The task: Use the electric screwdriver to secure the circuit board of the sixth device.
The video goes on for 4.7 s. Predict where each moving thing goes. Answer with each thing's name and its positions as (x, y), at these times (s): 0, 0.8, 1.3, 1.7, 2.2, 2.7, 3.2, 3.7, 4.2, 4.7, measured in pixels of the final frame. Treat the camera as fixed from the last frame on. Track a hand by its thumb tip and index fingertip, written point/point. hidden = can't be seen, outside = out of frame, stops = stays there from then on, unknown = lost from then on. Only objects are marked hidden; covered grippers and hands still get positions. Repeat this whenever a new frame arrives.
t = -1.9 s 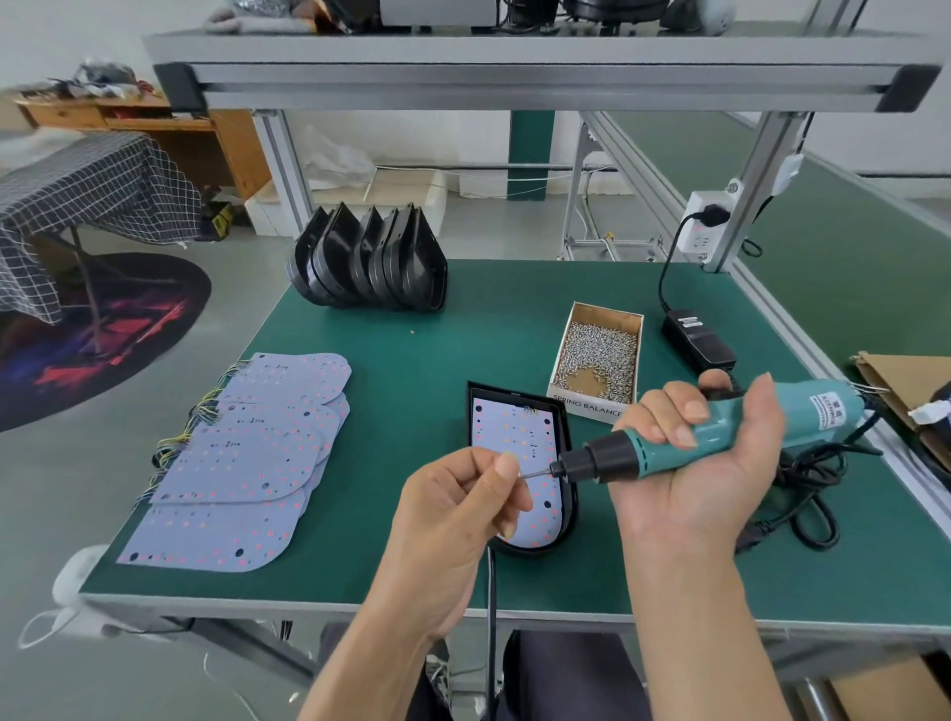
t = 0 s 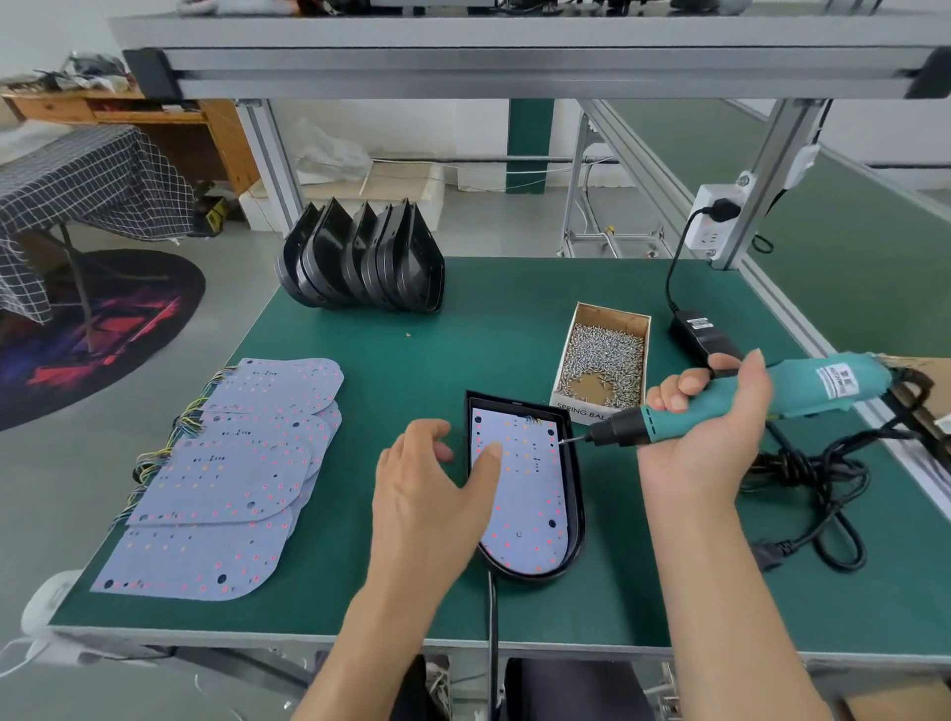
teal electric screwdriver: (743, 401) (712, 368) (703, 365) (698, 361) (692, 361) (697, 363) (724, 358) (732, 456) (725, 464) (724, 465)
left hand: (492, 444)/(450, 427) (503, 459)/(469, 452) (504, 457)/(471, 452) (503, 454)/(472, 449) (503, 456)/(472, 451) (501, 456)/(471, 450) (502, 459)/(469, 456) (532, 355)/(534, 360) (590, 375)/(598, 373) (594, 364)/(594, 366)
right hand: (745, 356)/(716, 370) (678, 333)/(662, 355) (667, 330)/(650, 351) (649, 336)/(645, 359) (644, 335)/(642, 353) (647, 335)/(642, 366) (679, 324)/(658, 338) (745, 415)/(705, 417) (750, 419)/(706, 421) (744, 421)/(705, 424)

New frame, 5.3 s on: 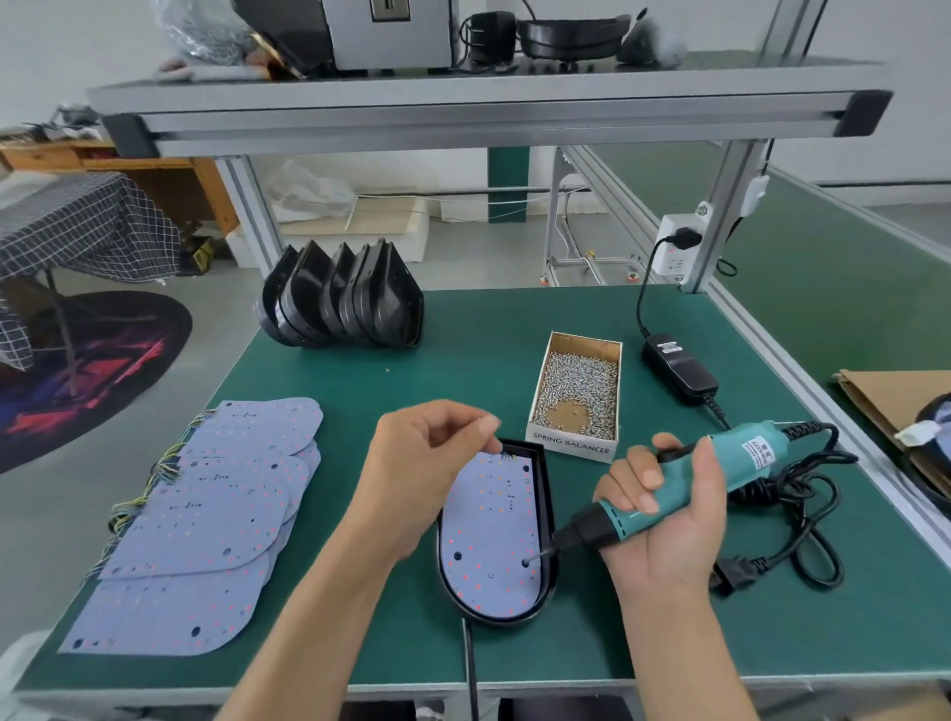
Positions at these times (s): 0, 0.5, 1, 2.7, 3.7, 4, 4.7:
teal electric screwdriver: (679, 480) (670, 451) (671, 457) (636, 412) (604, 386) (598, 379) (582, 373)
small silver screw: hidden (482, 504) (488, 501) (474, 461) (454, 463) stops
left hand: (491, 421)/(497, 428) (466, 462)/(478, 510) (471, 473)/(480, 532) (451, 484)/(416, 477) (456, 495)/(430, 515) stops
right hand: (694, 436)/(659, 444) (704, 391)/(664, 403) (704, 405)/(666, 416) (640, 368)/(610, 384) (573, 349)/(550, 369) (554, 347)/(542, 359) (530, 347)/(526, 373)

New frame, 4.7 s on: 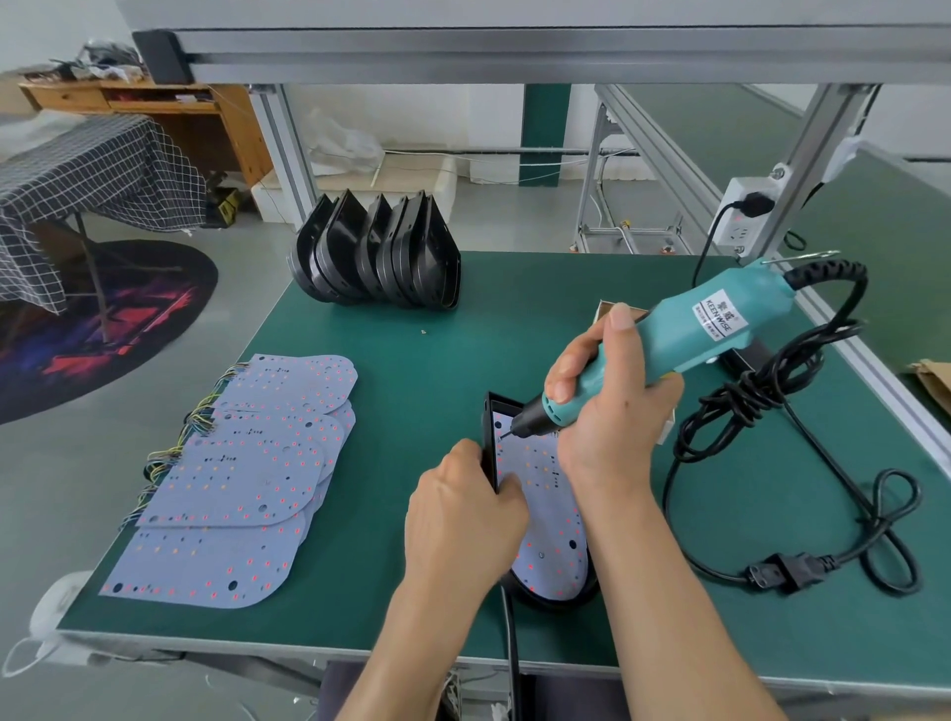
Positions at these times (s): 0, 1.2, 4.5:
teal electric screwdriver: (663, 345) (652, 341) (722, 461)
black casing with fitted circuit board: (541, 498) (541, 498) (581, 515)
left hand: (500, 469)/(476, 487) (499, 471)/(475, 491) (554, 491)/(571, 446)
right hand: (605, 312)/(595, 342) (600, 311)/(581, 326) (663, 446)/(627, 483)

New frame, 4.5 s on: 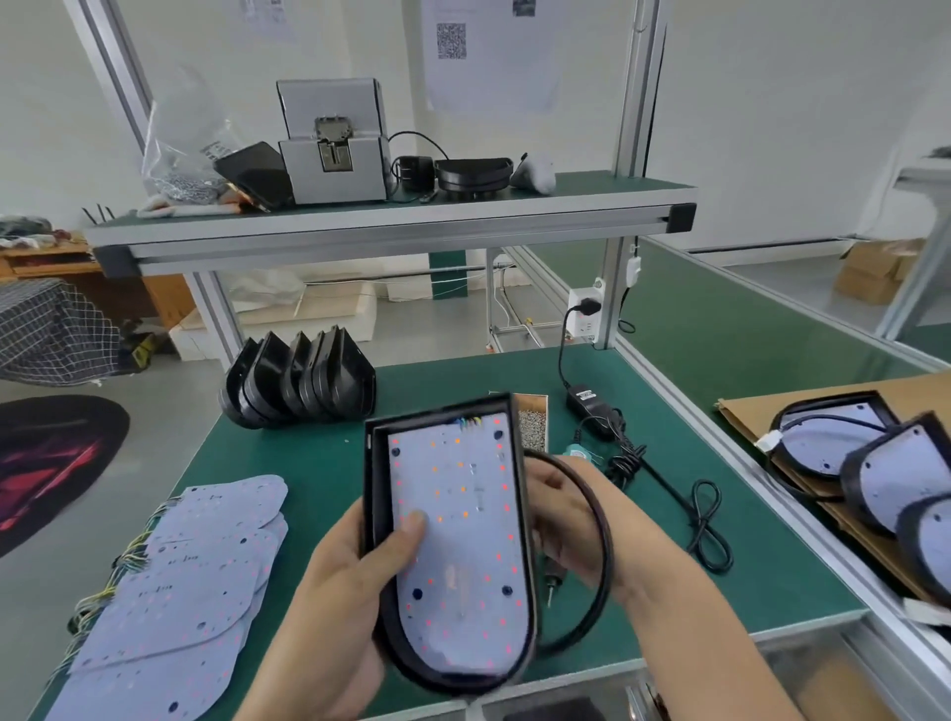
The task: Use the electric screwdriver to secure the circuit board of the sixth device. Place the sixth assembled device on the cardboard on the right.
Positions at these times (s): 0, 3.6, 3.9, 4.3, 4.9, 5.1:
empty black plastic casing: (355, 375) (355, 375) (355, 375) (355, 375) (364, 368) (398, 391)
left hand: (424, 523)/(435, 493) (419, 526)/(430, 543) (388, 542)/(399, 559) (387, 532)/(398, 545) (385, 529)/(395, 550) (380, 527)/(389, 552)
right hand: (480, 477)/(478, 512) (480, 518)/(472, 492) (390, 492)/(392, 474) (350, 412)/(360, 400) (369, 390)/(375, 396) (387, 422)/(395, 426)

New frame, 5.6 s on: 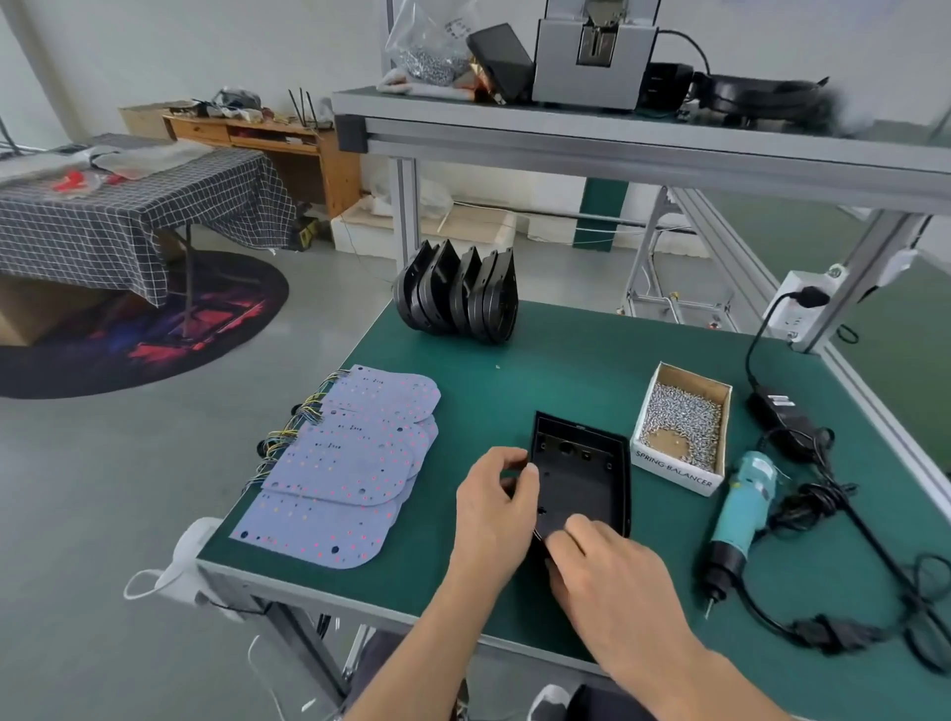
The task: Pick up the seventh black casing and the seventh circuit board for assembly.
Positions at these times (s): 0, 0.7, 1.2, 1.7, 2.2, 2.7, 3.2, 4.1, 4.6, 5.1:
empty black plastic casing: (580, 483) (572, 489) (572, 489) (572, 489) (572, 489) (572, 489) (572, 489) (572, 489) (573, 495) (557, 504)
white circuit board with black cable: (342, 464) (342, 464) (330, 460) (299, 412) (402, 128) (676, 261) (619, 389) (669, 457) (633, 444) (659, 455)
left hand: (529, 464)/(529, 455) (391, 486)/(385, 454) (332, 535)/(309, 493) (275, 520)/(260, 484) (237, 424)/(153, 400) (187, 350)/(201, 399) (475, 334)/(498, 373) (612, 366)/(589, 397) (556, 463)/(527, 470) (517, 478)/(513, 471)
right hand: (573, 591)/(571, 583) (405, 439)/(408, 447) (333, 500)/(363, 430) (295, 449)/(332, 384) (435, 211)/(407, 176) (674, 324)/(653, 280) (600, 434)/(652, 388) (582, 468)/(587, 449) (624, 427)/(614, 428) (595, 436)/(585, 431)

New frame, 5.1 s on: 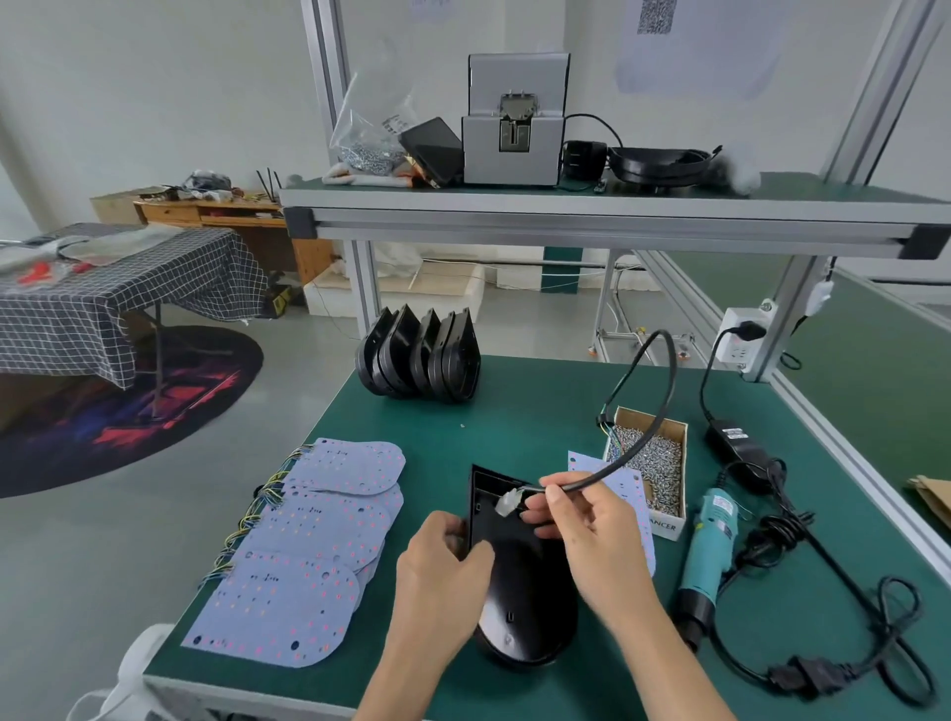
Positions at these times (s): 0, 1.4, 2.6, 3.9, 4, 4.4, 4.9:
empty black plastic casing: (523, 568) (508, 573) (546, 441) (516, 488) (535, 488) (544, 501) (550, 514)
white circuit board with black cable: (617, 505) (605, 533) (605, 533) (647, 509) (623, 498) (647, 594) (637, 609)
left hand: (480, 545)/(475, 538) (496, 521)/(486, 517) (521, 351)/(516, 388) (514, 376)/(476, 438) (524, 373)/(474, 430) (494, 366)/(489, 436) (503, 381)/(543, 433)
right hand: (554, 492)/(543, 488) (477, 635)/(522, 528) (543, 455)/(557, 409) (599, 406)/(588, 358) (575, 416)/(559, 360) (527, 424)/(551, 415) (520, 414)/(513, 411)

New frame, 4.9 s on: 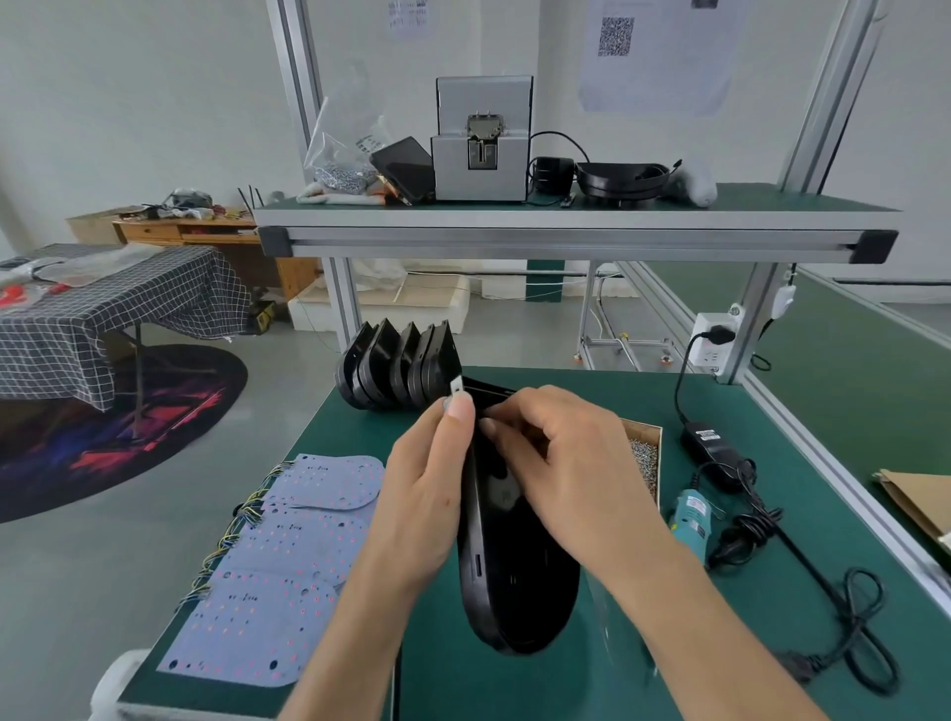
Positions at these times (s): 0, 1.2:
right hand: (487, 424)/(481, 422) (503, 449)/(482, 424)

